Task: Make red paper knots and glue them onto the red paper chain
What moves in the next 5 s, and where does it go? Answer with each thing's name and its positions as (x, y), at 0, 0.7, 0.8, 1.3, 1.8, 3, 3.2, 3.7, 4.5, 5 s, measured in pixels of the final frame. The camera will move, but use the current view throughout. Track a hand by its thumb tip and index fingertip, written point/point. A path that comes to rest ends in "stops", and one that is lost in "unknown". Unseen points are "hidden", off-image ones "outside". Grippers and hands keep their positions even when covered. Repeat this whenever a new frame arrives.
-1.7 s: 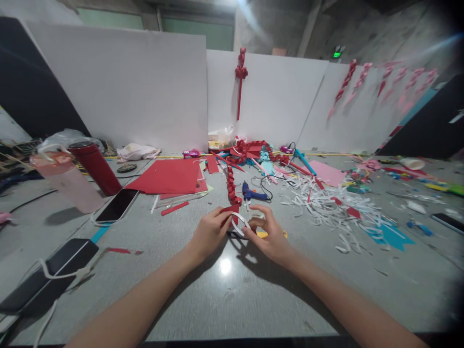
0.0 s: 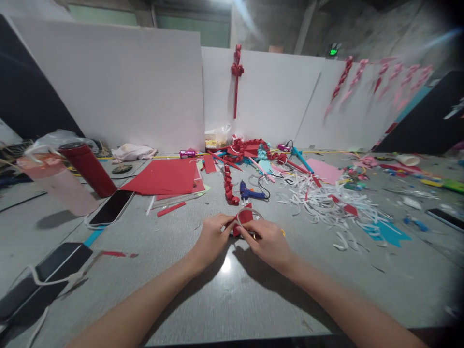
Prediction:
small red paper piece: (244, 218) (246, 220) (245, 219) (244, 220) (243, 221) (235, 224) (234, 222) (230, 227) (231, 225) (229, 223)
white double-sided tape strip: (246, 210) (247, 209) (247, 209) (249, 208) (249, 207) (238, 213) (238, 213) (233, 214) (233, 212) (233, 209)
left hand: (236, 222)/(241, 223) (237, 224)/(242, 226) (237, 224)/(242, 227) (237, 226)/(242, 227) (238, 227)/(242, 227) (228, 212)/(230, 219) (225, 211)/(228, 215) (222, 208)/(225, 213) (217, 204)/(219, 212) (214, 203)/(216, 209)
right hand: (240, 229)/(239, 232) (241, 229)/(242, 233) (241, 229)/(242, 233) (242, 228)/(242, 233) (243, 228)/(244, 231) (252, 218)/(250, 223) (251, 218)/(250, 224) (246, 222)/(248, 233) (248, 216)/(249, 229) (251, 213)/(254, 228)

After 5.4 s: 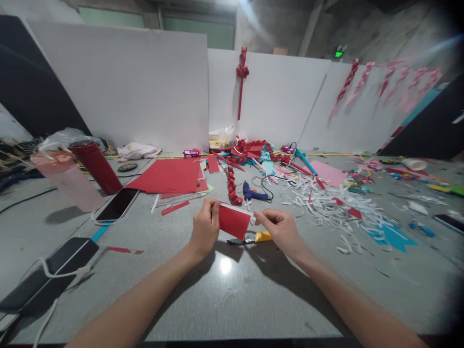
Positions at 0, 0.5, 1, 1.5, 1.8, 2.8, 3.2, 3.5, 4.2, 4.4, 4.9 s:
small red paper piece: (233, 221) (232, 218) (232, 219) (233, 220) (235, 221) (247, 228) (245, 231) (240, 239) (253, 243) (255, 244) (264, 245)
white double-sided tape strip: (236, 209) (237, 208) (236, 208) (236, 208) (237, 208) (250, 212) (246, 216) (240, 223) (253, 222) stops
left hand: (217, 203)/(219, 208) (220, 207)/(221, 206) (217, 204)/(219, 205) (217, 203)/(219, 207) (219, 202)/(221, 208) (236, 212)/(234, 224) (228, 221)/(236, 218) (223, 209)/(235, 212) (247, 226)/(248, 238) (248, 229)/(249, 238) (247, 239)/(253, 239)
right hand: (256, 212)/(258, 228) (257, 212)/(259, 227) (254, 214)/(257, 228) (255, 213)/(258, 227) (257, 212)/(258, 226) (267, 209)/(269, 222) (264, 213)/(263, 225) (259, 217)/(261, 230) (264, 215)/(273, 231) (265, 215)/(273, 231) (269, 213)/(269, 221)

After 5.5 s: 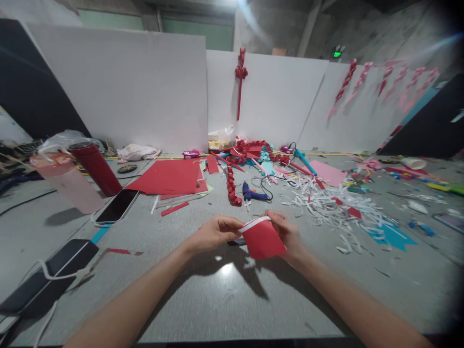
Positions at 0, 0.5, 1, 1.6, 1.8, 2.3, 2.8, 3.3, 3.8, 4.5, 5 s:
small red paper piece: (262, 240) (239, 249) (234, 233) (226, 214) (227, 213) (236, 223) (236, 226) (236, 228) (236, 230) (234, 224) (236, 229)
white double-sided tape strip: (254, 222) (246, 229) (242, 211) (223, 194) (222, 192) (235, 201) (237, 203) (236, 203) (235, 204) (235, 204) (244, 222)
yellow utility knife: (260, 237) (260, 237) (260, 237) (263, 237) (263, 236) (257, 214) (252, 218) (251, 217) (252, 218) (254, 228) (262, 232)
left hand: (242, 238)/(249, 232) (243, 226)/(250, 229) (239, 216)/(240, 222) (222, 202)/(224, 202) (223, 202)/(224, 202) (233, 212)/(235, 213) (234, 214)/(236, 217) (234, 213)/(237, 216) (234, 214)/(238, 218) (232, 211)/(236, 214) (243, 223)/(246, 215)
right hand: (267, 213)/(269, 225) (251, 226)/(254, 242) (254, 216)/(249, 212) (263, 246)/(262, 234) (267, 242)/(266, 235) (258, 217)/(249, 215) (252, 221)/(242, 219) (251, 220)/(242, 216) (251, 220)/(241, 216) (253, 220)/(252, 218) (249, 226)/(246, 227)

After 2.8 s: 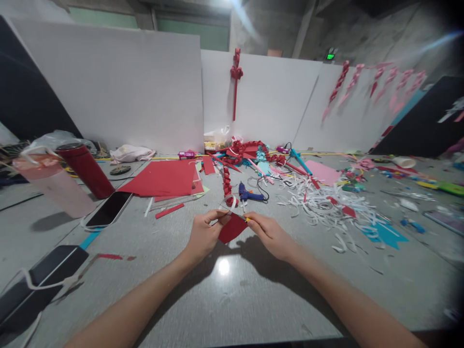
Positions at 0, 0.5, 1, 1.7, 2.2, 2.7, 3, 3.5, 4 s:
white double-sided tape strip: (233, 204) (232, 204) (231, 205) (231, 206) (240, 223) (240, 216) (237, 211) (239, 213) (237, 215)
yellow utility knife: (247, 219) (246, 219) (247, 220) (249, 229) (257, 235) stops
left hand: (230, 216)/(232, 218) (230, 215)/(232, 217) (229, 216)/(233, 220) (227, 213)/(232, 215) (238, 225)/(241, 216) (234, 219)/(235, 218) (230, 213)/(232, 217) (233, 217)/(232, 224) (233, 218)/(230, 214)
right hand: (248, 222)/(238, 221) (247, 221)/(238, 217) (246, 222)/(237, 218) (249, 221)/(249, 219) (244, 228)/(242, 229) (251, 219)/(250, 225) (253, 216)/(253, 222) (257, 213)/(257, 220) (258, 211)/(258, 217)

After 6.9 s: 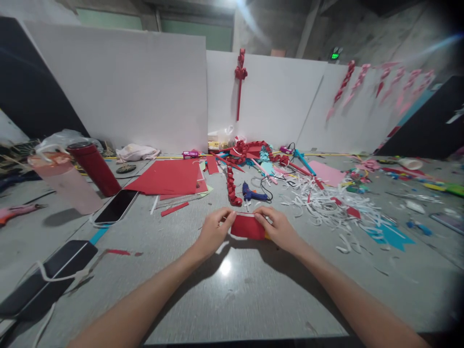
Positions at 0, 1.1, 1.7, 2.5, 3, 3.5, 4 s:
small red paper piece: (247, 227) (248, 232) (246, 227) (245, 229) (235, 213) stops
white double-sided tape strip: (245, 215) (244, 222) (246, 219) (265, 203) (274, 196) hidden hidden
left hand: (235, 213)/(239, 219) (242, 227)/(247, 226) (243, 230)/(249, 227) (243, 229)/(248, 227) (226, 207)/(227, 210) stops
right hand: (256, 215)/(253, 220) (247, 227)/(240, 223) (248, 229)/(242, 225) (251, 225)/(245, 223) (291, 195)/(288, 197) (278, 199)/(270, 200) (261, 210)/(253, 211)

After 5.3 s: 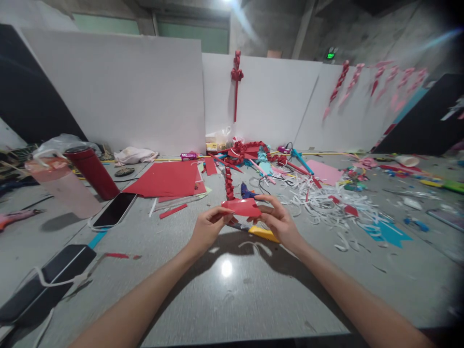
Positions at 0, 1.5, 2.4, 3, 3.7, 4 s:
small red paper piece: (241, 208) (241, 211) (242, 211) (242, 213) (237, 221) (241, 224)
left hand: (233, 215)/(234, 215) (237, 215)/(226, 207) (236, 214)/(234, 212) (237, 214)/(234, 216) (244, 226)/(242, 223) (242, 222)/(242, 231)
right hand: (260, 214)/(255, 198) (255, 212)/(259, 210) (256, 211)/(261, 205) (254, 211)/(254, 203) (249, 217)/(249, 213) (248, 217)/(249, 216)

